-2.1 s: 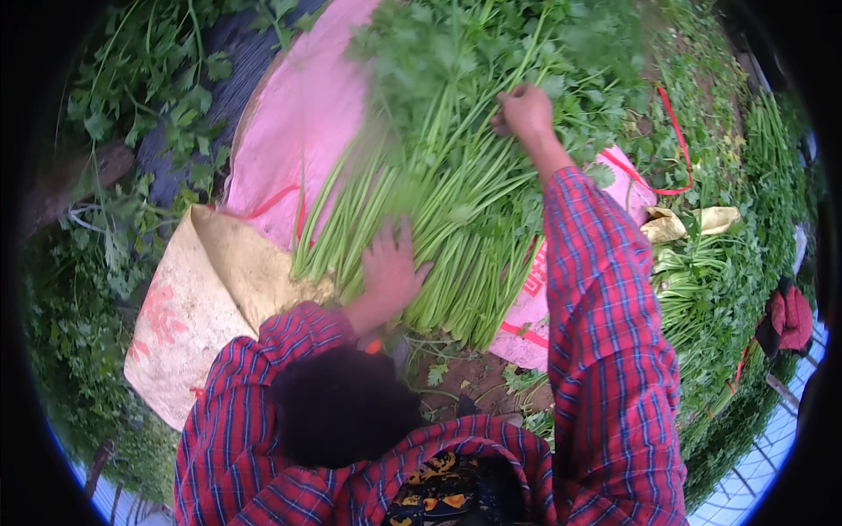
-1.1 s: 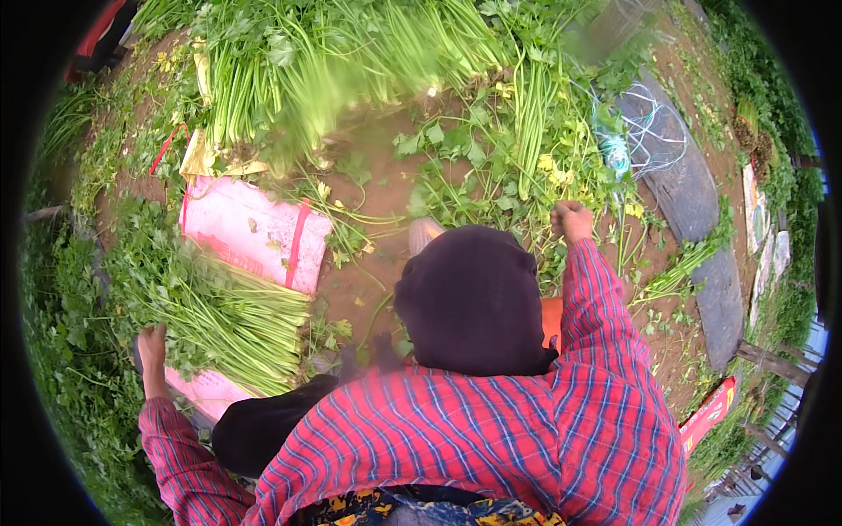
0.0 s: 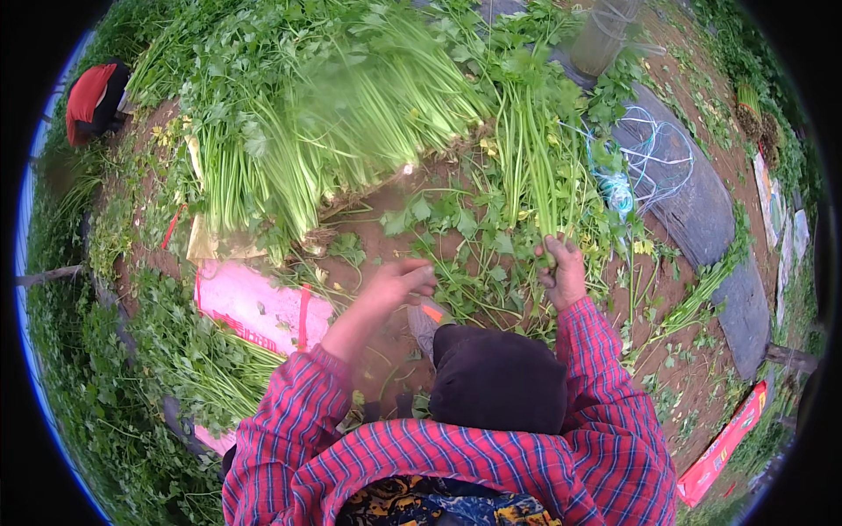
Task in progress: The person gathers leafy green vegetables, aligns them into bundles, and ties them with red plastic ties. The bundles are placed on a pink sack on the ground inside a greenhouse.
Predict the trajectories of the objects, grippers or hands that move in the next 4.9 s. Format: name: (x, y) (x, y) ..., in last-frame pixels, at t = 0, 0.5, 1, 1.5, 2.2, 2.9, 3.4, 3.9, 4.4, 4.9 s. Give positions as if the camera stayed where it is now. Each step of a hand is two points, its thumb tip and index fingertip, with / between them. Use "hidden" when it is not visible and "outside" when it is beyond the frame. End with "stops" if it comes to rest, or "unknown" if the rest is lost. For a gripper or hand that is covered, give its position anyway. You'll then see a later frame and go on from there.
bunch of celery: (541, 164) (497, 183) (458, 130) (461, 179) (468, 189) (479, 174) (385, 92) (365, 119) (358, 117) (357, 123)
thin celery plant: (512, 158) (508, 162) (504, 164) (508, 168) (486, 185) hidden hidden hidden hidden hidden
thin celery plant: hidden hidden hidden hidden hidden hidden (536, 124) (533, 132) (543, 103) (483, 122)
left hand: (427, 266)/(427, 264) (469, 194)/(486, 217) (453, 207)/(440, 180) (455, 212)/(456, 215) (457, 215)/(475, 230) (478, 230)/(477, 221) (404, 165)/(408, 158) (380, 172)/(387, 172) (387, 169)/(395, 171) (388, 185)/(387, 188)
right hand: (547, 239)/(540, 238) (576, 290)/(588, 281) (512, 229)/(518, 229) (511, 232)/(507, 220) (484, 235)/(464, 209) (466, 267)/(463, 269) (514, 182)/(524, 188) (517, 183)/(528, 184) (545, 146)/(547, 151) (502, 162)/(498, 154)

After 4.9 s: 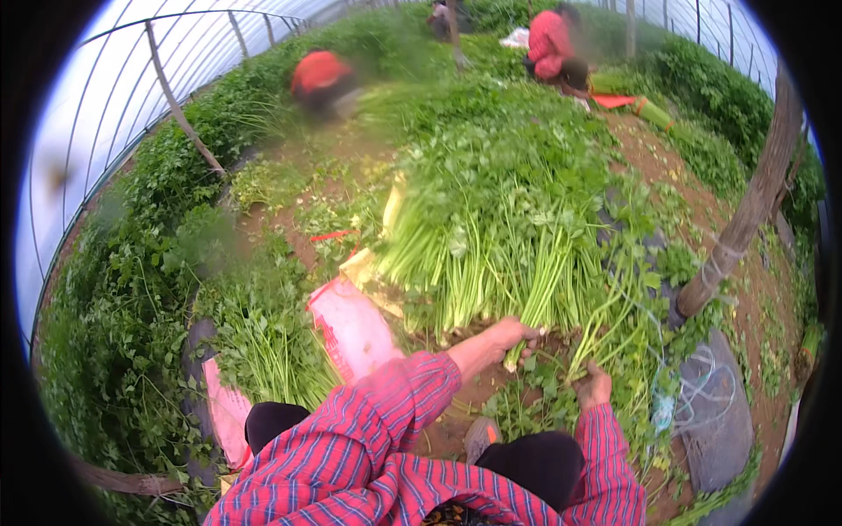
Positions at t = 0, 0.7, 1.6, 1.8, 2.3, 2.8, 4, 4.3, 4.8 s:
bunch of celery: (543, 283) (532, 326) (248, 354) (265, 367) (286, 407) (282, 394) hidden hidden hidden
thin celery plant: (603, 322) (552, 348) hidden hidden hidden hidden hidden hidden hidden
left hand: (542, 329)/(539, 330) (517, 369)/(516, 369) (259, 350)/(254, 342) (284, 390)/(276, 389) (311, 436)/(292, 437) (305, 435)/(279, 436) (447, 324)/(461, 327) (447, 324)/(461, 327) (447, 321)/(460, 321)
right hand: (602, 353)/(601, 348) (506, 384)/(501, 385) (362, 219)/(353, 201) (401, 261)/(406, 255) (472, 352)/(475, 353) (497, 368)/(499, 367) (465, 329)/(456, 332) (464, 330)/(462, 331) (471, 343)/(472, 342)

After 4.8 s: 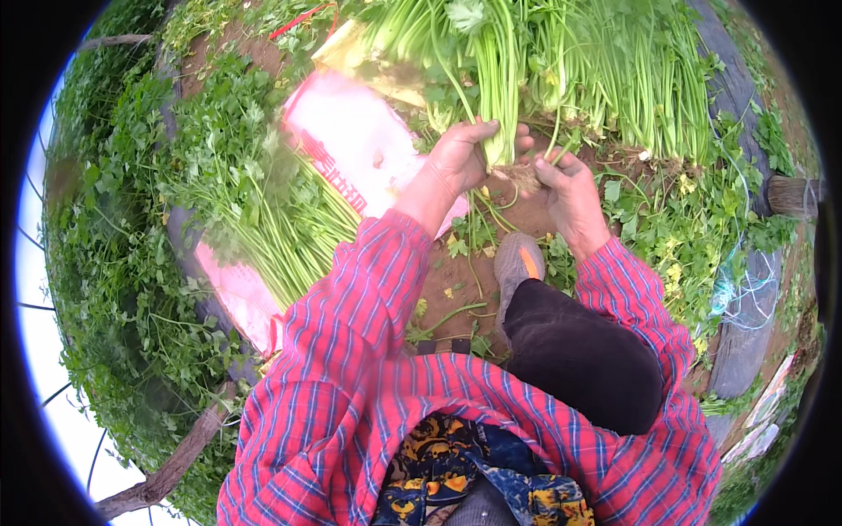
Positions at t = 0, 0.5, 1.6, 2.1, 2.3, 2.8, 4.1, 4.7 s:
bunch of celery: (499, 79) (493, 79) (492, 95) (504, 64) (460, 4) hidden (436, 100) (399, 67)
thin celery stalks: hidden hidden (545, 122) (615, 115) (749, 207) (705, 408) hidden hidden
thin celery stalks: hidden hidden hidden hidden hidden hidden (537, 99) (787, 332)
left hand: (497, 121)/(515, 119) (502, 149)/(496, 125) (502, 143)/(498, 125) (516, 134)/(518, 129) (457, 61)/(471, 62) (297, 17)/(313, 14) (474, 174)/(469, 164) (412, 139)/(417, 137)
right hand: (541, 164)/(542, 162) (568, 185)/(563, 189) (516, 159)/(511, 149) (576, 152)/(574, 149) (709, 235)/(704, 230) (690, 404)/(690, 411) (555, 159)/(550, 148) (748, 353)/(748, 342)

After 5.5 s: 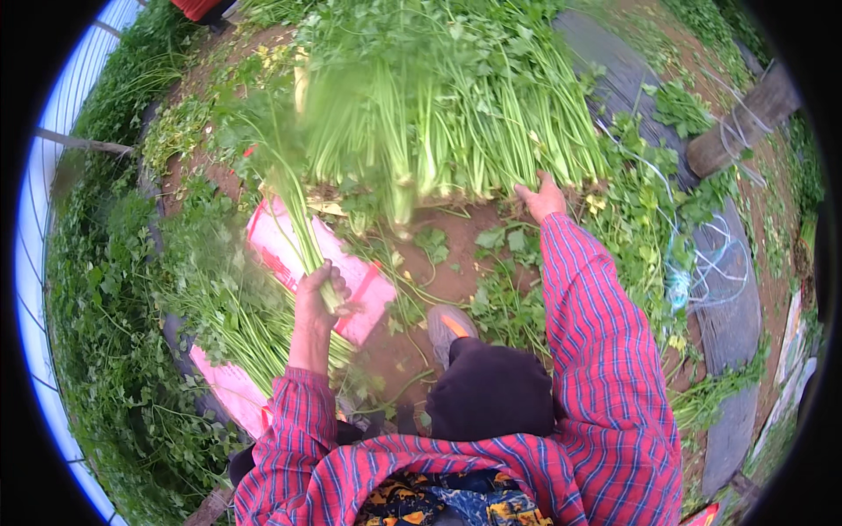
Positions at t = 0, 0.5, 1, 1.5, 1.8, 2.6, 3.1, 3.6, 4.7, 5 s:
bunch of celery: (292, 204) (287, 196) (381, 201) (396, 203) (402, 200) (411, 205) (407, 203) (403, 198) (415, 139) (216, 178)
celery plant: (516, 131) (517, 65) (452, 176) (444, 193) (440, 191) (448, 204) (452, 199) (468, 186) (721, 396) (717, 396)
left hand: (327, 263)/(328, 263) (322, 244)/(322, 240) (435, 262)/(433, 255) (437, 249)/(435, 238) (436, 251)/(433, 240) (446, 259)/(432, 239) (445, 261)/(439, 240) (451, 260)/(449, 246) (425, 195)/(465, 183) (228, 278)/(267, 123)
right hand: (518, 186)/(540, 173) (529, 148)/(546, 129) (458, 255)/(473, 242) (459, 247)/(456, 239) (447, 235)/(431, 232) (455, 261)/(451, 252) (476, 254)/(479, 224) (469, 246)/(476, 232) (721, 403)/(721, 406) (672, 363)/(675, 360)

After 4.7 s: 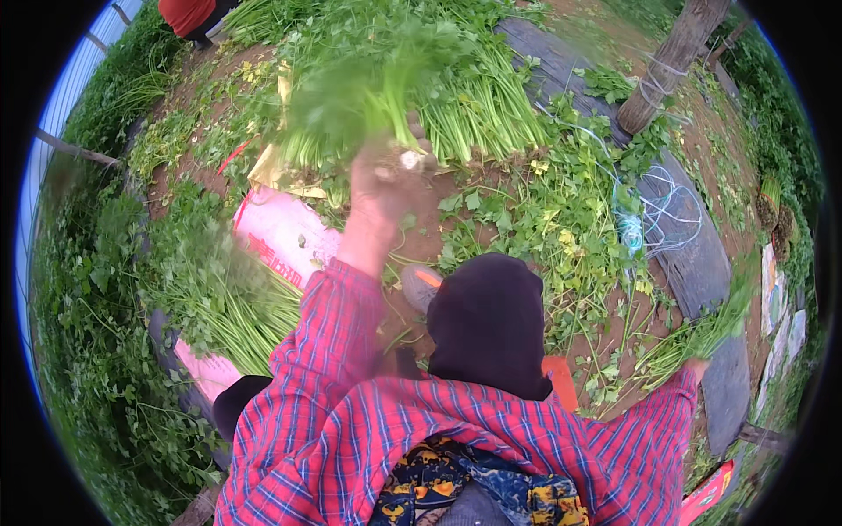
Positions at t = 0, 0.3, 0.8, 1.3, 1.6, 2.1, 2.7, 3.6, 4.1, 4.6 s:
bunch of celery: (384, 99) (330, 38) (310, 161) (303, 151) (287, 147) (288, 168) (333, 175) (309, 188) (280, 235) (182, 342)
celery plant: hidden hidden (521, 106) (513, 111) (508, 92) (473, 81) (403, 162) hidden hidden hidden
left hand: (392, 134)/(421, 131) (278, 120)/(306, 60) (314, 233)/(321, 226) (312, 224)/(323, 217) (300, 223)/(306, 208) (313, 224)/(322, 211) (379, 227)/(384, 216) (346, 245)/(349, 224) (285, 344)/(273, 278) (236, 362)/(217, 349)
right hand: (706, 341)/(706, 345) (646, 314)/(649, 312) (546, 153)/(548, 148) (529, 153)/(537, 144) (516, 122)/(525, 116) (498, 136)/(504, 136) (415, 222)/(413, 226) (380, 255)/(390, 272) (332, 121)/(317, 140) (146, 182)/(158, 177)

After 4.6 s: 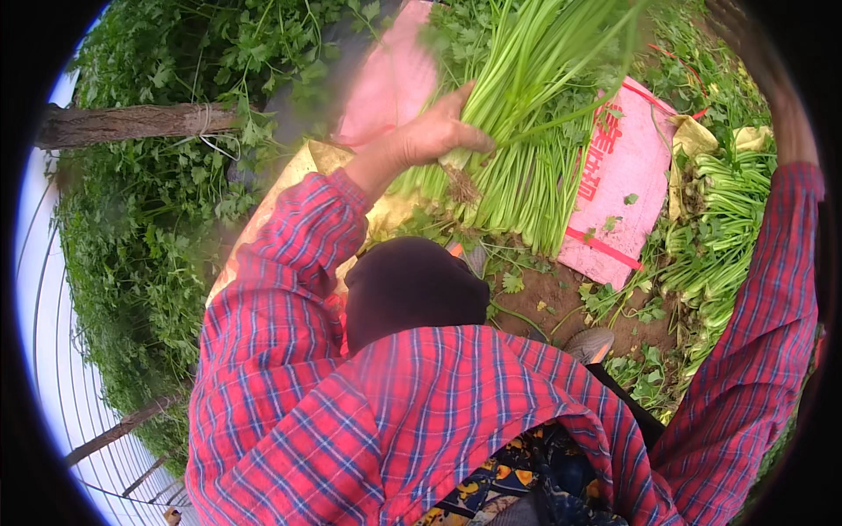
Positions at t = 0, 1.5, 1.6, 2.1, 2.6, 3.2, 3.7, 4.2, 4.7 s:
bunch of celery: (526, 72) (642, 218) (642, 218) hidden hidden hidden hidden hidden hidden
bunch of celery: hidden (722, 374) (734, 383) (712, 350) (709, 367) (724, 416) (715, 348) (732, 304) (736, 307)
left hand: (485, 149)/(479, 93) (615, 160)/(618, 136) (657, 242)/(662, 218) (675, 365)/(664, 354) (688, 337)/(694, 312) (610, 297)/(604, 289) (683, 368)/(680, 362) (693, 331)/(689, 326) (701, 337)/(697, 335)
right hand: (727, 15)/(709, 13) (684, 379)/(682, 385) (699, 399)/(697, 402) (662, 373)/(661, 378) (665, 387)/(665, 387) (685, 444)/(682, 443) (661, 382)/(662, 379) (681, 392)/(680, 395) (692, 411)/(694, 406)

